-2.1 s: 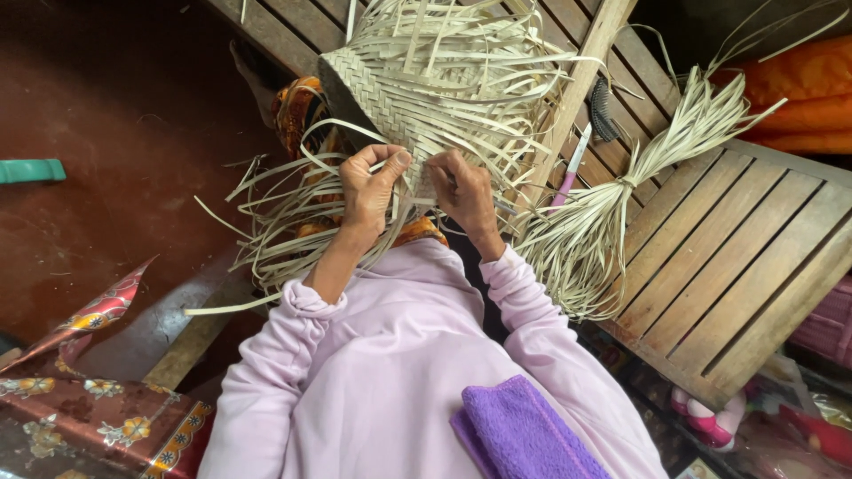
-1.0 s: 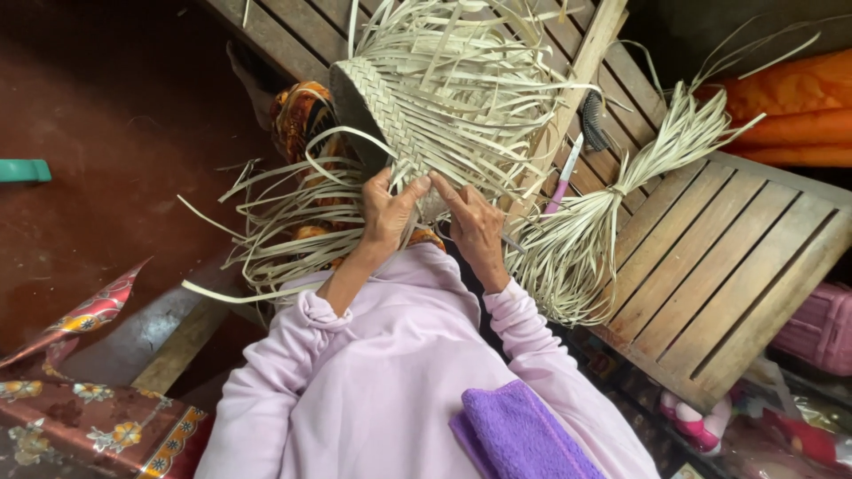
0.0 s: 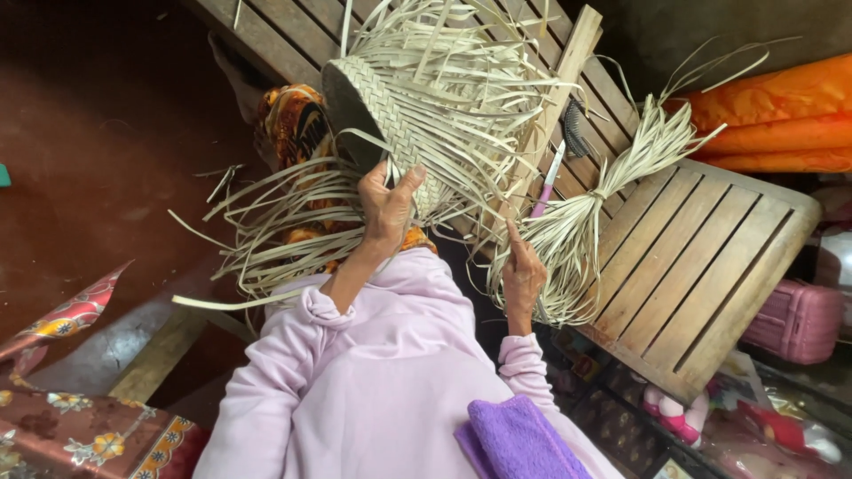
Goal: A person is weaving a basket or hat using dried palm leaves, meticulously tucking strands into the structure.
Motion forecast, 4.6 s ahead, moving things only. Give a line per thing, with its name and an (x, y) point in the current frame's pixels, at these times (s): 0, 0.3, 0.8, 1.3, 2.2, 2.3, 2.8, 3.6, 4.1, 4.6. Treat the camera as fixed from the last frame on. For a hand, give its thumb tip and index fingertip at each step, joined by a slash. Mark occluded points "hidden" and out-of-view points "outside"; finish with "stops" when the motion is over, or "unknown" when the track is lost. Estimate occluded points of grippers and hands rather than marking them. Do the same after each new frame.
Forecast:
partly woven palm leaf basket: (419, 106) (417, 109) (419, 109) (425, 118) (428, 117) (427, 117) (429, 117) (434, 119) stops
thin metal weaving tool: hidden hidden hidden (492, 220) (488, 201) (494, 205) (515, 220) (525, 246) (524, 239) (511, 231)
left hand: (419, 166)/(409, 174) (429, 169)/(413, 175) (432, 175)/(394, 143) (427, 170)/(397, 163) (422, 170)/(405, 164) (423, 170)/(406, 162) (418, 167)/(404, 157) (414, 150)/(414, 175) (421, 158)/(420, 182) (424, 163)/(420, 191)
right hand: (519, 248)/(510, 221) (545, 261)/(541, 234) (585, 270)/(602, 254) (479, 209)/(481, 195) (476, 193)/(479, 196) (481, 197)/(484, 201) (498, 210)/(503, 212) (468, 200)/(455, 189) (462, 200)/(448, 197) (446, 192)/(443, 195)

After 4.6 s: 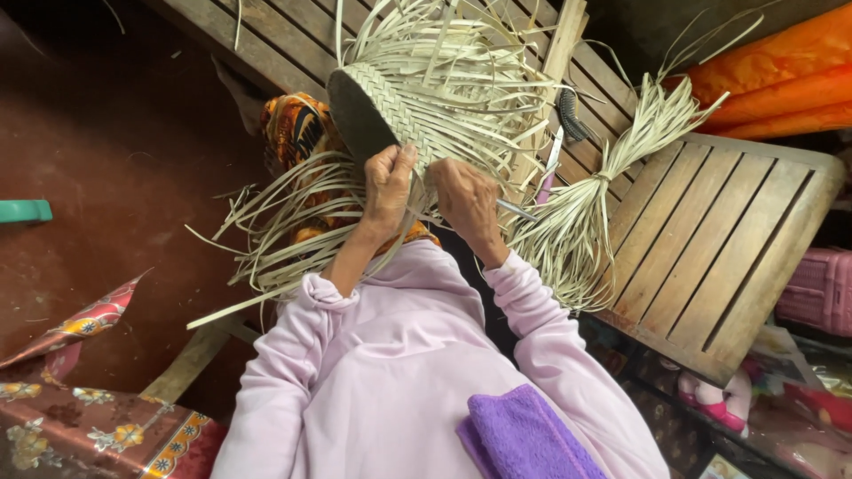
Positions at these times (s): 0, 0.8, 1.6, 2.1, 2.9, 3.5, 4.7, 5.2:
left hand: (413, 146)/(412, 173) (397, 147)/(405, 151) (428, 200)/(423, 202) (375, 326)/(382, 306) (382, 173)/(384, 166) (397, 163)/(398, 160) (398, 156)/(397, 157) (400, 156)/(400, 157)
right hand: (438, 173)/(436, 176) (435, 162)/(436, 165) (432, 164)/(431, 167) (434, 158)/(437, 169) (427, 169)/(424, 162) (430, 170)/(427, 167) stops

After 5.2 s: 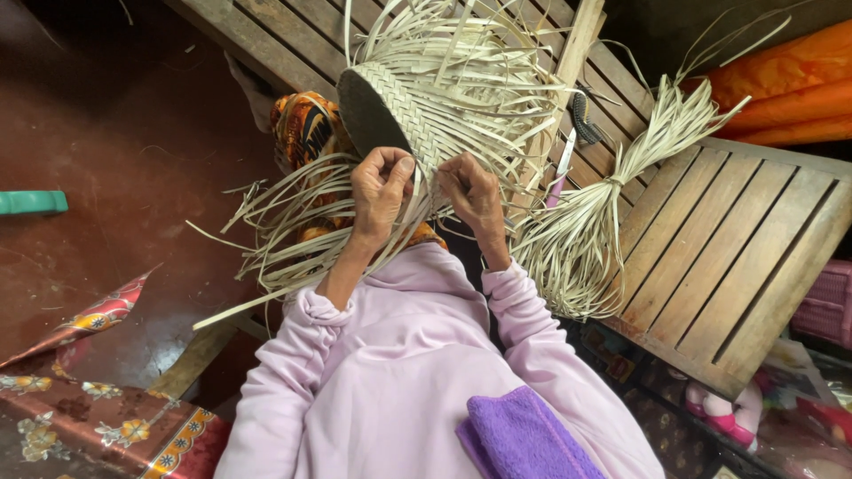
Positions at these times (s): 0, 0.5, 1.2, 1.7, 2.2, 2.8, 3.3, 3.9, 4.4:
partly woven palm leaf basket: (429, 104) (427, 102) (426, 103) (426, 104) (432, 107) (439, 108) (440, 109) stops
thin metal weaving tool: hidden hidden (510, 216) (508, 210) (513, 213) (517, 228) (521, 234) (536, 252) hidden
left hand: (409, 158)/(410, 159) (411, 156)/(411, 158) (409, 155)/(407, 157) (409, 143)/(406, 161) (420, 163)/(414, 162) (431, 176)/(425, 178) (423, 175)/(418, 178) (437, 183)/(435, 189) (428, 177)/(428, 183)
right hand: (442, 175)/(442, 172) (439, 172)/(437, 170) (436, 169)/(435, 172) (442, 179)/(439, 181) (447, 179)/(439, 175) (457, 192)/(441, 183) (467, 206)/(440, 184) (483, 223)/(452, 195) (534, 247)/(514, 216)

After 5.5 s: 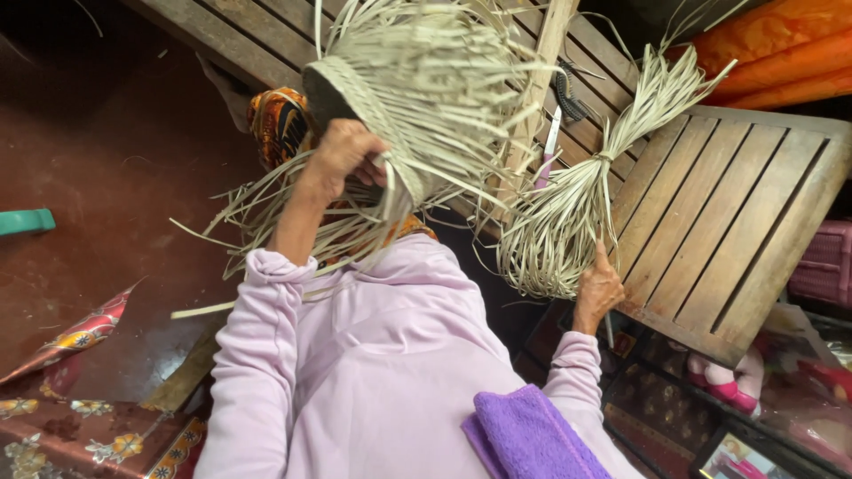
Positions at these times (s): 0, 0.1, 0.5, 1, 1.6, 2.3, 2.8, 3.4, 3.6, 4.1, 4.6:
thin metal weaving tool: (608, 323) (613, 336) (465, 188) (459, 179) (464, 185) (496, 217) (522, 232) (514, 207) (511, 201) (511, 194) (512, 187)
left hand: (389, 146)/(384, 152) (366, 132)/(362, 140) (398, 147)/(393, 158) (374, 119)/(375, 134) (407, 147)/(401, 162) (421, 163)/(407, 174) (408, 153)/(399, 183) stops
right hand: (600, 266)/(597, 239) (608, 277)/(607, 255) (449, 190)/(453, 173) (438, 179)/(449, 183) (444, 187)/(456, 189) (490, 217)/(470, 210) (461, 191)/(450, 182) (452, 180)/(440, 179) (446, 174)/(437, 175) stops

